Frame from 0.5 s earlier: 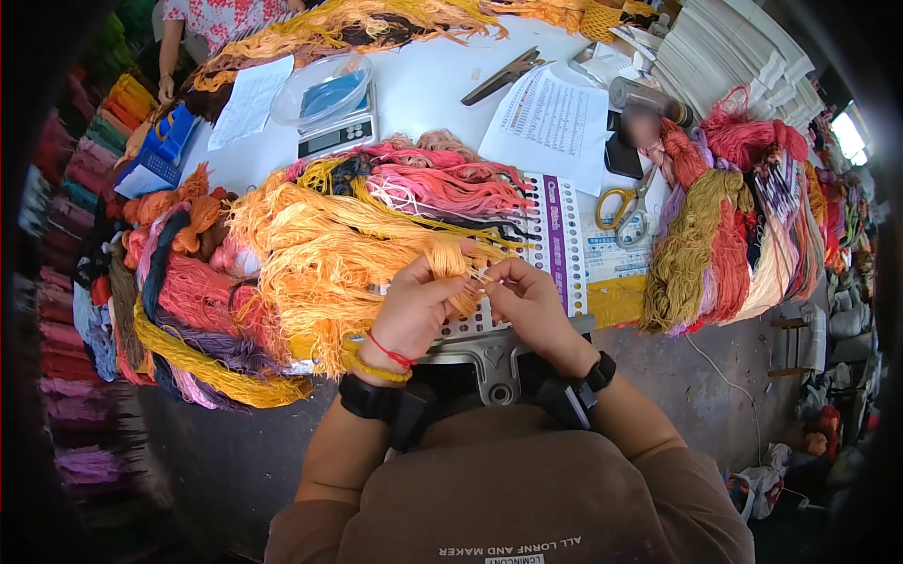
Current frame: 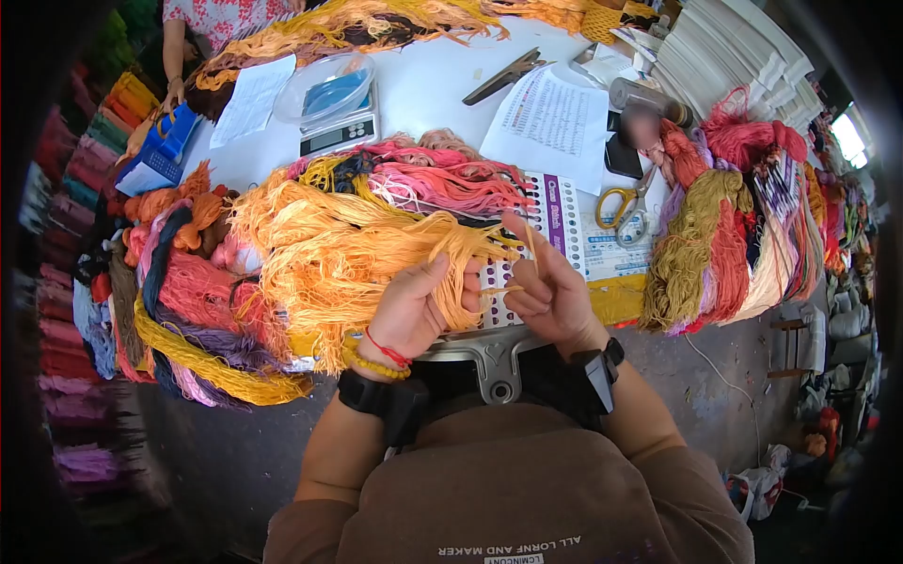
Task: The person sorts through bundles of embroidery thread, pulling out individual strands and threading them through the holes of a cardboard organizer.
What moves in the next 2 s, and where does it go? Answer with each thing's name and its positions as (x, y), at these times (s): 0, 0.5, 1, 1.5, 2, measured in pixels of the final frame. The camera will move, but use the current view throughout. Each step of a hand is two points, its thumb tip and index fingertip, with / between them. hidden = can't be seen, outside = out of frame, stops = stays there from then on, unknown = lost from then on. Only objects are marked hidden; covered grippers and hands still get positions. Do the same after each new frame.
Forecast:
light orange thread strand: (525, 268) (496, 274) (489, 277) (490, 287) (511, 260)
left hand: (439, 255)/(473, 264) (439, 253)/(472, 249) (464, 281)/(461, 238) (456, 276)/(471, 274) (447, 262)/(472, 258)
right hand: (546, 245)/(511, 239) (475, 291)/(470, 289) (477, 293)/(477, 296) (504, 288)/(490, 291) (496, 269)/(484, 262)

